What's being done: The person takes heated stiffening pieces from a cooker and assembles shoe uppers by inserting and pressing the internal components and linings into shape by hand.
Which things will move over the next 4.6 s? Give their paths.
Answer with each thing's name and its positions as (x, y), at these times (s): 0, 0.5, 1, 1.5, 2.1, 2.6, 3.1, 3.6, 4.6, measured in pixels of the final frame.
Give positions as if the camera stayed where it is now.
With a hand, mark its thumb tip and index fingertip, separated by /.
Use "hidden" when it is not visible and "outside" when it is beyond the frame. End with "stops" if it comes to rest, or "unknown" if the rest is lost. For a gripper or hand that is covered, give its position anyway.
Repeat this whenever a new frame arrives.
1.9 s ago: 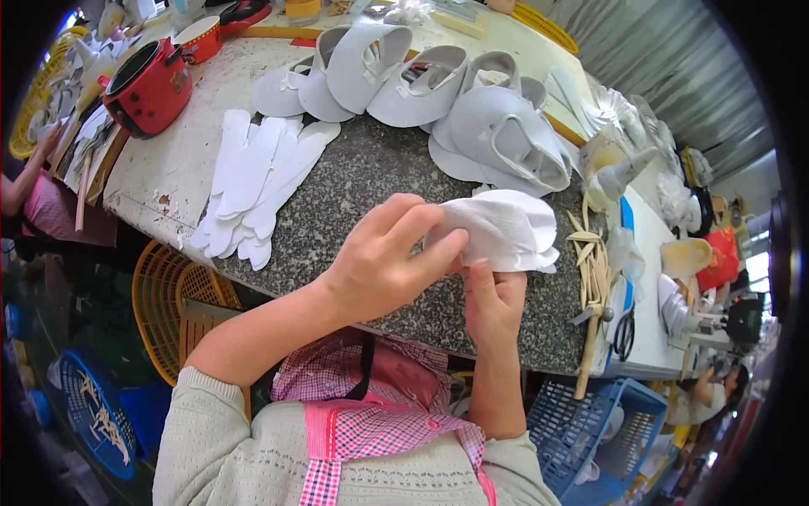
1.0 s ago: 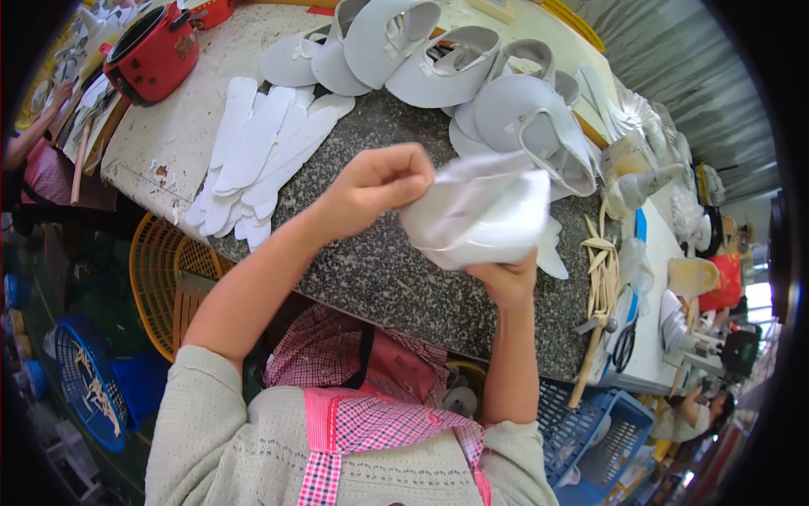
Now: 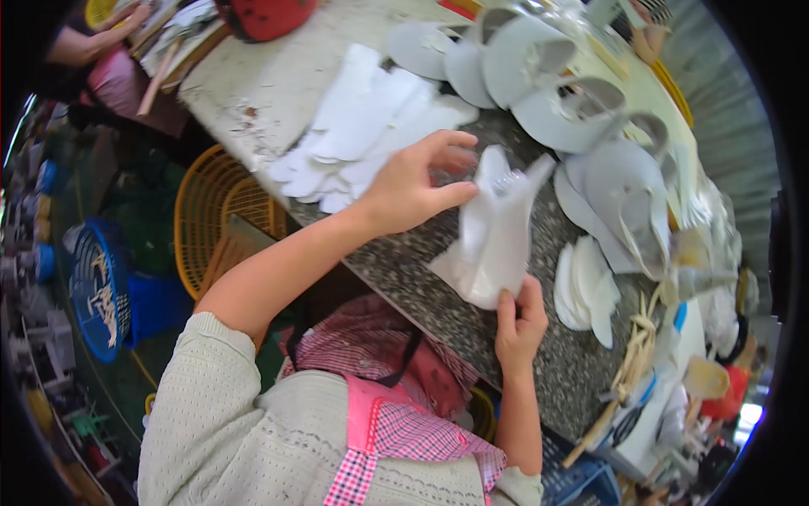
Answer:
white shoe upper with sparkly bow: (493, 230) (483, 205) stops
long white stiffener strip: (369, 116) (364, 110) (361, 96) outside outside outside (194, 2) outside outside
black-handled scissors: (626, 425) (626, 425) (626, 425) (626, 425) (626, 425) (626, 425) (624, 421) (622, 418) (704, 178)
left hand: (453, 172)/(457, 155) (341, 159)/(341, 149) (341, 54)/(346, 63) outside outside outside outside/(197, 1) outside/(198, 1) outside
right hand: (506, 293)/(510, 276) (371, 270)/(380, 216) (329, 207)/(343, 148) (345, 207)/(349, 167) (350, 200)/(351, 170) (343, 200)/(342, 179) (320, 257)/(304, 242) (613, 426)/(630, 429) (698, 192)/(705, 179)

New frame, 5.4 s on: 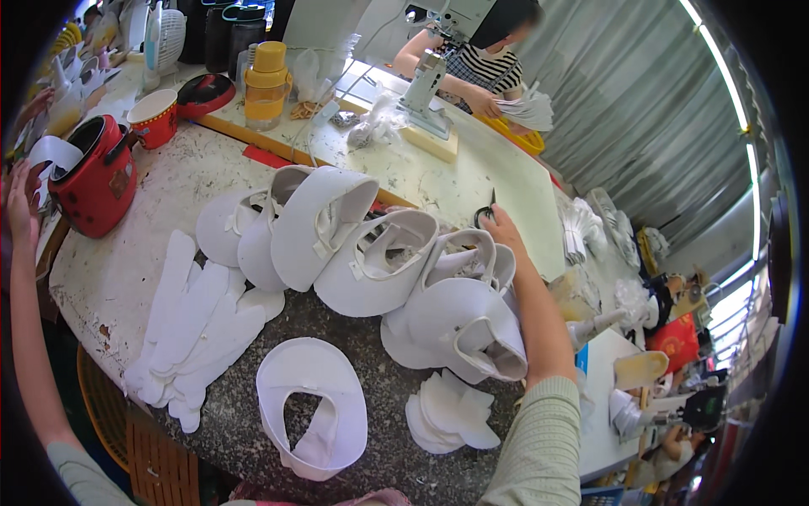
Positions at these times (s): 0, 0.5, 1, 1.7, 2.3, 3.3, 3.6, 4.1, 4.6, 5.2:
white shoe upper with sparkly bow: (312, 407) (312, 407) (312, 407) (312, 407) (332, 435) (300, 441) (303, 449) (301, 466) (312, 439) (316, 443)
long white stiffener strip: (53, 153) (102, 256) (410, 460) (391, 458) (383, 468) (389, 487) (335, 490) (321, 479) (308, 470) (311, 464)
right hand: (484, 230)/(486, 218) (475, 324)/(483, 275) (390, 448)/(412, 433) (373, 468)/(387, 460) (363, 478)/(375, 472) (352, 499)/(371, 493) (329, 483)/(326, 480) (319, 468)/(317, 455) (314, 468)/(314, 458) (330, 455)/(329, 449)

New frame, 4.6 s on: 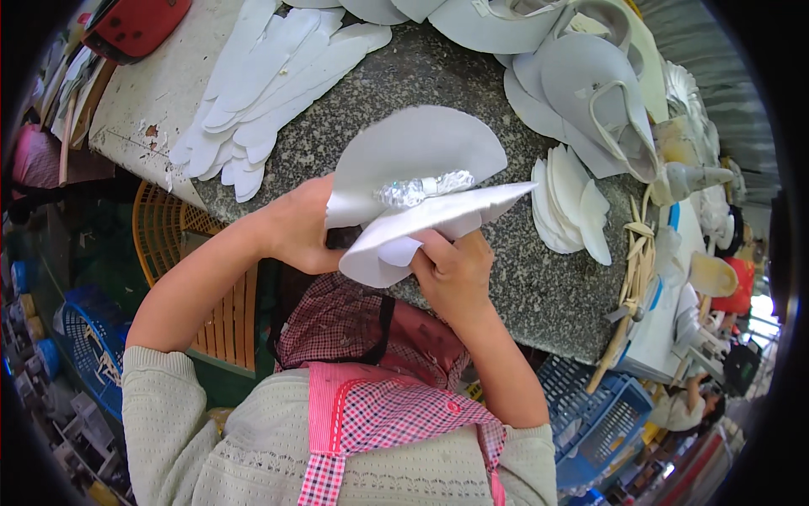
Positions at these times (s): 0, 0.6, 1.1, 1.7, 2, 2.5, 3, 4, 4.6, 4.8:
white shoe upper with sparkly bow: (417, 192) (428, 197) (469, 181) (483, 180) (533, 201) (477, 162) (396, 184) (393, 204) (361, 237) (362, 239)
long white stiffener strip: (399, 250) (407, 237) (451, 215) (456, 204) hidden hidden hidden hidden hidden hidden
left hand: (356, 259)/(392, 219) (367, 255)/(401, 229) (389, 242)/(426, 213) (391, 240)/(424, 220) (411, 221)/(452, 187) (412, 257)/(420, 242) (360, 247)/(383, 228) (380, 269)/(383, 247) (347, 284)/(369, 254) (340, 277)/(364, 242)
right hand: (407, 250)/(411, 230) (434, 227)/(438, 210) (470, 217)/(500, 206) (456, 210)/(483, 200) (480, 225)/(496, 205) (436, 239)/(440, 203) (426, 187)/(438, 184) (427, 236)/(415, 219) (425, 248)/(411, 220) (433, 251)/(415, 224)

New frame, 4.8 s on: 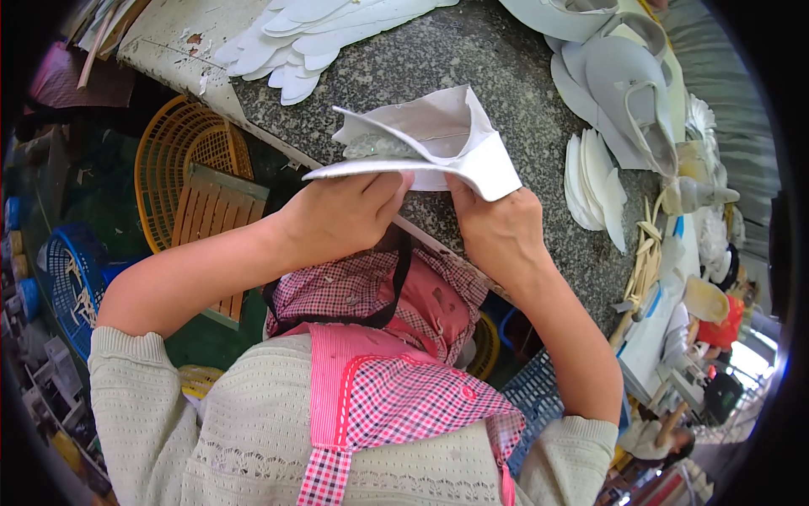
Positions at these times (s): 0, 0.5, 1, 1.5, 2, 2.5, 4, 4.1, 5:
white shoe upper with sparkly bow: (427, 145) (439, 139) (422, 142) (426, 133) (418, 118) (513, 128) (495, 132) (489, 131) (469, 154)
small flat wooden stick: hidden hidden hidden hidden hidden hidden (639, 223) (639, 223) (476, 193)
left hand: (371, 207)/(406, 172) (405, 209)/(434, 168) (399, 202)/(427, 166) (407, 192)/(412, 173) (403, 191)/(425, 164) (495, 216)/(490, 154) (444, 156)/(457, 141) (443, 153)/(454, 140) (409, 188)/(448, 163)
right hand: (470, 197)/(456, 168) (482, 197)/(465, 165) (467, 201)/(451, 169) (475, 212)/(459, 174) (471, 214)/(461, 183) (538, 192)/(529, 140) (654, 217)/(656, 217) (662, 219)/(662, 220) (508, 199)/(502, 182)

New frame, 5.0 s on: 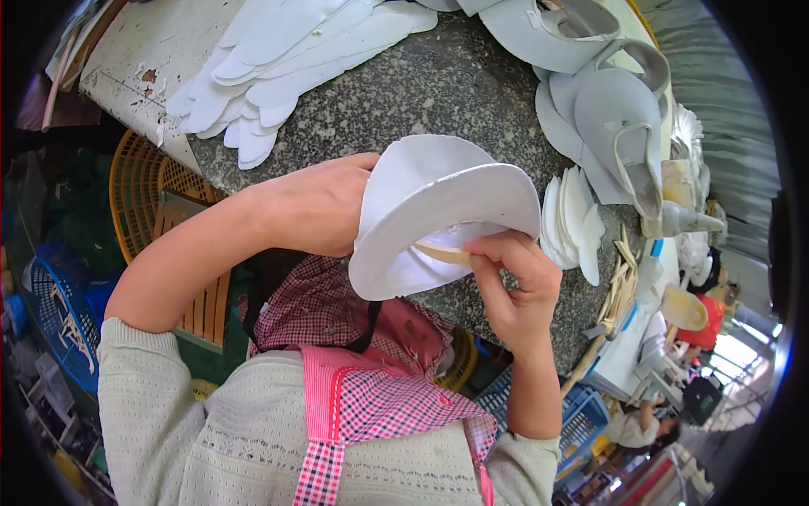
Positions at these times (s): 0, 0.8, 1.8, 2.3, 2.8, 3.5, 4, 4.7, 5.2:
white shoe upper with sparkly bow: (440, 213) (437, 214) (489, 205) (491, 199) (465, 279) (549, 269) (569, 266) (518, 257) (526, 277)
small flat wooden stick: (445, 254) (443, 234) (453, 227) (458, 223) (461, 219) hidden hidden hidden hidden
left hand: (377, 248)/(417, 223) (398, 253)/(433, 229) (419, 265)/(456, 235) (417, 262)/(459, 229) (393, 255)/(431, 243) (537, 256)/(526, 215) (508, 320)/(515, 288) (454, 304)/(461, 287) (468, 305)/(470, 286)
right hand: (478, 259)/(473, 245) (469, 238)/(468, 222) (471, 226)/(485, 213) (468, 245)/(477, 217) (466, 281)/(465, 253) (564, 307)/(556, 227) (554, 313)/(570, 249) (543, 275)/(539, 233) (558, 277)/(570, 241)

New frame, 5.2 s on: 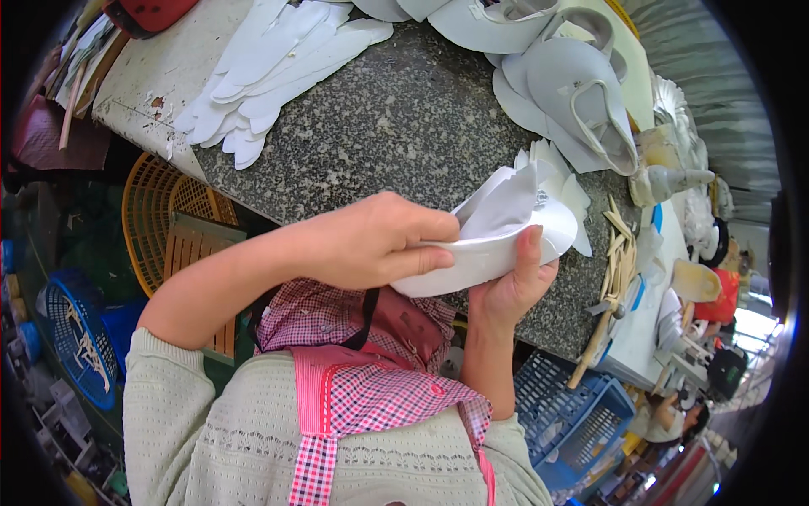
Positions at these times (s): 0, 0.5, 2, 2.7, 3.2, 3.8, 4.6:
white shoe upper with sparkly bow: (493, 234) (522, 218) (494, 203) (494, 199) (480, 199) (487, 225) (470, 230)
left hand: (438, 265)/(438, 248) (458, 251)/(457, 234) (460, 233)/(458, 199) (465, 251)/(468, 224) (458, 268)/(470, 239) (453, 273)/(453, 253) (501, 204)/(489, 207)
right hand: (525, 230)/(537, 199) (500, 235)/(533, 208) (521, 253)/(520, 205) (507, 256)/(527, 214) (501, 246)/(516, 213) (520, 253)/(517, 212) (519, 253)/(510, 194)

